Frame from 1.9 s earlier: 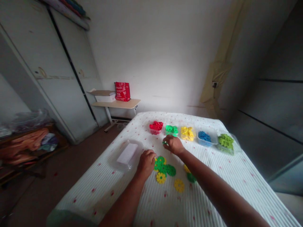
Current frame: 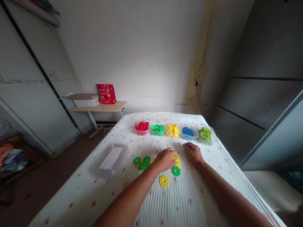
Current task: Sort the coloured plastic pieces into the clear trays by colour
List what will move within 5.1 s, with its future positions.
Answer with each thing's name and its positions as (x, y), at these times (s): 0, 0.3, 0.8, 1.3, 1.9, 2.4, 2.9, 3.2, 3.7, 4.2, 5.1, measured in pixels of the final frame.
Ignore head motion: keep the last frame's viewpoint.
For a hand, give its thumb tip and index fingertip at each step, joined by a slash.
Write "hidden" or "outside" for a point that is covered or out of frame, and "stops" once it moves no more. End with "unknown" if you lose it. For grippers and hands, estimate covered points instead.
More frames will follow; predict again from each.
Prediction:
green plastic disc: (176, 171) (176, 171) (176, 171) (176, 171) (171, 167) (159, 168) (165, 166) (165, 166) (158, 130) hidden hidden
yellow plastic disc: (164, 181) (164, 181) (164, 181) (164, 181) (164, 181) (164, 181) (164, 181) (164, 181) (164, 181) (163, 185) (149, 182)
left hand: (175, 163)/(177, 157) (178, 166)/(179, 163) (173, 129)/(172, 124) (145, 158)/(150, 157) (138, 162)/(145, 157) (138, 162)/(145, 157) (138, 162)/(144, 158) (137, 162)/(144, 157) (136, 162)/(142, 156) stops
right hand: (185, 147)/(183, 148) (188, 143)/(188, 145) (187, 143)/(187, 145) (182, 156)/(179, 153) (172, 173)/(168, 169) (160, 173)/(158, 168) (164, 171)/(164, 168) (164, 170)/(163, 165) (154, 137)/(153, 132) (165, 195)/(160, 183) (150, 187)/(146, 175)

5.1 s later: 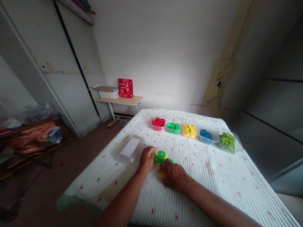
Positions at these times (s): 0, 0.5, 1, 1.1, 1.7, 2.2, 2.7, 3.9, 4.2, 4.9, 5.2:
yellow plastic disc: (165, 156) (165, 156) (165, 156) (165, 156) (165, 156) (165, 156) (165, 156) (165, 156) (163, 156) (187, 155) (202, 151)
green plastic disc: hidden (163, 169) (163, 169) (163, 169) (163, 169) (163, 169) (163, 169) (163, 169) (163, 169) (169, 165) (181, 163)
green plastic disc: hidden hidden (164, 163) (164, 163) (164, 163) (164, 163) (164, 163) (164, 163) (164, 163) (170, 161) (189, 157)
left hand: (151, 153)/(157, 150) (151, 153)/(157, 150) (152, 154)/(157, 150) (155, 155)/(158, 150) (162, 156)/(162, 154) (162, 157)/(166, 151) (170, 166)/(172, 165) (157, 146)/(163, 142) (149, 155)/(155, 149) (175, 171)/(172, 153) (188, 153)/(187, 142)
right hand: (165, 180)/(161, 169) (168, 184)/(166, 172) (188, 130)/(187, 124) (186, 136)/(185, 132) (185, 153)/(185, 157) (185, 153)/(185, 156) (186, 153)/(185, 156) (185, 155)/(181, 154) (167, 160)/(160, 155) (188, 158)/(187, 155) (204, 147)/(201, 147)

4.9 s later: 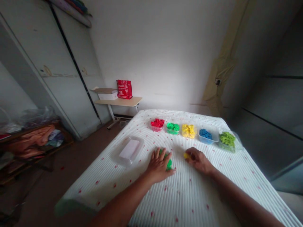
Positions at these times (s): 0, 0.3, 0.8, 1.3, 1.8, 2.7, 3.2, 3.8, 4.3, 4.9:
yellow plastic disc: (187, 156) (202, 151) (190, 152) (177, 148) (179, 150) (180, 149) (179, 152) (183, 149) (185, 160) (187, 165)
yellow plastic disc: hidden hidden (179, 152) (179, 152) (179, 152) (179, 152) (178, 154) (182, 152) (185, 162) (186, 165)
yellow plastic disc: hidden hidden (183, 158) (183, 158) (183, 158) (183, 158) (183, 158) (183, 158) (182, 162) (184, 165)
green plastic disc: (169, 166) (181, 164) (179, 161) stops
green plastic disc: (169, 163) (188, 158) stops
left hand: (175, 173)/(171, 154) (187, 154)/(186, 143) (162, 146)/(164, 142) (159, 145)/(161, 142) (159, 146)/(162, 143) stops
right hand: (188, 158)/(186, 156) (203, 147)/(200, 147) (190, 151)/(187, 147) (180, 152)/(174, 147) (183, 152)/(177, 149) (183, 151)/(180, 148) (182, 156)/(176, 152) (184, 155)/(178, 150) (187, 167)/(179, 161) (188, 168)/(187, 167)

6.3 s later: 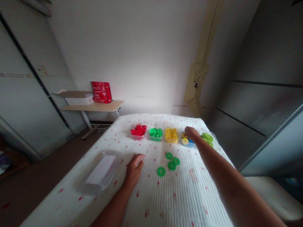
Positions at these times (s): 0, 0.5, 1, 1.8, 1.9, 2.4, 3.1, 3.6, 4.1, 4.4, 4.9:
yellow plastic disc: (185, 134) (181, 126) hidden hidden hidden hidden hidden hidden hidden hidden hidden
yellow plastic disc: (185, 141) (185, 141) (185, 141) (168, 129) hidden hidden hidden hidden hidden hidden hidden
green plastic disc: (161, 172) (161, 172) (161, 172) (161, 172) (161, 172) (161, 171) (171, 166) (168, 169) (168, 168) (172, 168) hidden
green plastic disc: (176, 161) (176, 161) (176, 161) (176, 161) (176, 161) (176, 161) (176, 161) (176, 161) (173, 168) (173, 168) hidden
left hand: (142, 161)/(145, 157) (142, 161)/(145, 157) (142, 161)/(145, 156) (143, 162)/(146, 158) (145, 164)/(148, 159) (161, 180)/(161, 170) (173, 171)/(170, 165) (167, 172)/(166, 170) (168, 173)/(168, 168) (173, 173)/(171, 168) (172, 159)/(169, 155)
right hand: (186, 136)/(185, 132) (182, 127)/(181, 125) (187, 143)/(185, 140) (176, 127)/(177, 123) (176, 135)/(176, 134) (189, 162)/(189, 166) stops

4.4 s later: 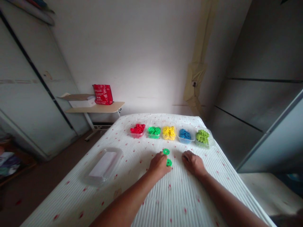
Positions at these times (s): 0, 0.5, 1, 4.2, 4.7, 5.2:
clear lid with printed label: (102, 165) (102, 165) (102, 165) (100, 161) (143, 168) (169, 168)
left hand: (168, 167)/(167, 163) (168, 154)/(166, 151) (167, 156)/(165, 152) (105, 169)/(99, 154) (123, 171)/(149, 167) (154, 162)/(153, 157)

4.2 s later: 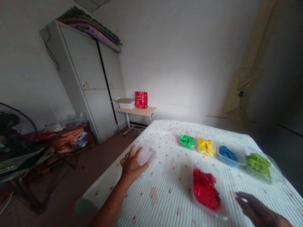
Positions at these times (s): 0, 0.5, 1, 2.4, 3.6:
clear lid with printed label: (143, 155) (191, 174) (210, 186) (206, 184) (207, 185)
left hand: (146, 163)/(142, 149) (171, 170)/(195, 175) (191, 173)/(189, 167) (192, 164)/(195, 165) (194, 163)/(194, 162)

